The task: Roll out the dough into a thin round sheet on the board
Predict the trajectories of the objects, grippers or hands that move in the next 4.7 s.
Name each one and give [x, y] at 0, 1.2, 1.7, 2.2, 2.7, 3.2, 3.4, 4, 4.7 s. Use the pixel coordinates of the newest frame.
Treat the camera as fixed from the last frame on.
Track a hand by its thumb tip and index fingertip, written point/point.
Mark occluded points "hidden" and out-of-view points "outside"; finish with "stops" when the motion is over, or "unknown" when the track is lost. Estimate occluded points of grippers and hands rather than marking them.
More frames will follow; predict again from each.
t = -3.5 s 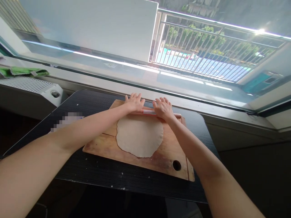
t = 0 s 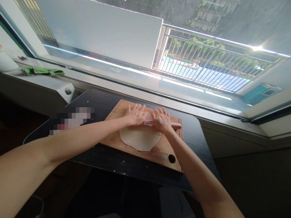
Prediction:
wooden rolling pin: [152, 124] [153, 120] stops
left hand: [147, 113]/[145, 107] [147, 109]/[143, 102] [146, 106]/[143, 99] [146, 104]/[143, 98] [146, 104]/[143, 99] [145, 102]/[144, 97] [146, 108]/[144, 103] [146, 106]/[144, 100] [148, 110]/[147, 103]
right hand: [153, 114]/[154, 112] [154, 111]/[156, 108] [153, 109]/[157, 105] [153, 108]/[157, 105] [153, 108]/[156, 106] [153, 107]/[156, 106] [154, 106]/[156, 107] [155, 108]/[154, 110] [154, 111]/[154, 113]

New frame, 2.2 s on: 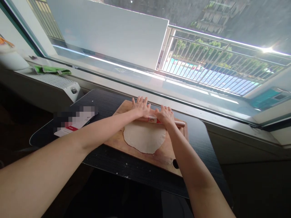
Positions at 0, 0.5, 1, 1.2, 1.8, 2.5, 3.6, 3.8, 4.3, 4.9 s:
wooden rolling pin: [157, 121] [157, 120] [157, 119] [157, 118] [157, 118] [157, 120] [158, 115] [157, 117] [157, 120] [157, 116]
left hand: [150, 105]/[147, 98] [150, 105]/[147, 99] [149, 102]/[148, 97] [150, 109]/[147, 104] [150, 107]/[148, 100] [151, 111]/[150, 104] [151, 101]/[149, 97] [152, 105]/[150, 100] [154, 107]/[152, 102] [152, 105]/[151, 100]
right hand: [157, 109]/[161, 106] [157, 109]/[160, 107] [157, 108]/[160, 107] [158, 107]/[159, 108] [159, 109]/[158, 111] [158, 112]/[157, 114] [158, 105]/[159, 106] [158, 108]/[157, 110] [157, 109]/[156, 111] [158, 107]/[158, 108]

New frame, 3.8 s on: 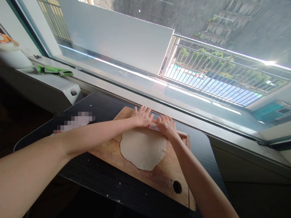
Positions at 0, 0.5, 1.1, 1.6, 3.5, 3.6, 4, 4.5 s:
wooden rolling pin: [158, 128] [158, 132] [158, 126] [159, 123] hidden hidden [169, 137] [161, 136]
flat round dough sheet: [143, 147] [143, 147] [143, 147] [143, 147] hidden [144, 139] [139, 132] [136, 142]
right hand: [160, 118]/[159, 120] [159, 119]/[157, 121] [160, 117]/[159, 118] [159, 114]/[161, 114] unknown

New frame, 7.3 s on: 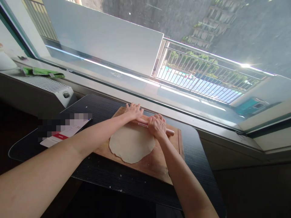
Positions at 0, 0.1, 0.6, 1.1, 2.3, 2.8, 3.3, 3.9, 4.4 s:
wooden rolling pin: [148, 125] [148, 124] [147, 123] [146, 126] [148, 122] [149, 122] [146, 124] [151, 123] [155, 124]
left hand: [143, 109]/[140, 107] [142, 109]/[140, 108] [143, 112]/[141, 107] [143, 113]/[141, 109] [144, 109]/[142, 103] [144, 108]/[143, 107] [123, 109]/[123, 111] [124, 126]/[121, 124] [130, 121]/[128, 118]
right hand: [150, 117]/[150, 120] [151, 119]/[150, 121] [150, 115]/[152, 115] [149, 117]/[150, 118] [150, 113]/[151, 113] [151, 112]/[152, 112] [146, 127]/[147, 125] [148, 127]/[148, 123] [152, 133]/[151, 128]

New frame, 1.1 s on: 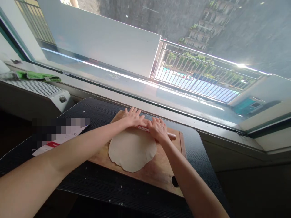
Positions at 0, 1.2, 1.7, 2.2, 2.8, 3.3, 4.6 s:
wooden rolling pin: [146, 129] [149, 125] [149, 125] [147, 128] [152, 127] [156, 128] [144, 134]
flat round dough sheet: [132, 148] [132, 148] [132, 148] [132, 148] [132, 144] [134, 141] [137, 147]
left hand: [143, 116]/[141, 111] [144, 111]/[142, 106] [144, 111]/[143, 109] [123, 113]/[123, 115] [123, 130]/[121, 128] [130, 125]/[128, 122] [139, 128]/[139, 124]
right hand: [150, 120]/[151, 121] [150, 115]/[152, 116] [152, 114]/[153, 114] [147, 131]/[147, 129] [149, 131]/[149, 126] [153, 137]/[152, 131] [145, 129]/[144, 128]

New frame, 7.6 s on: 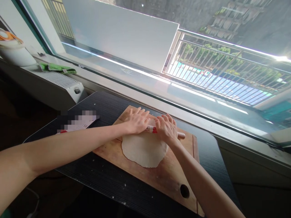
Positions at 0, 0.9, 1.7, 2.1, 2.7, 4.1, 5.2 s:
wooden rolling pin: [153, 129] [153, 128] [152, 121] [153, 119] [152, 123] [154, 122] [153, 117]
left hand: [149, 115]/[148, 109] [149, 114]/[149, 108] [148, 108]/[148, 104] [147, 106]/[146, 103] [149, 110]/[150, 105] [151, 110]/[151, 106] [149, 104]/[148, 99]
right hand: [158, 115]/[157, 114] [159, 114]/[158, 115] [161, 109]/[160, 112] [161, 109]/[161, 111] [161, 112]/[159, 114] [161, 114]/[159, 117] [161, 110]/[160, 110]

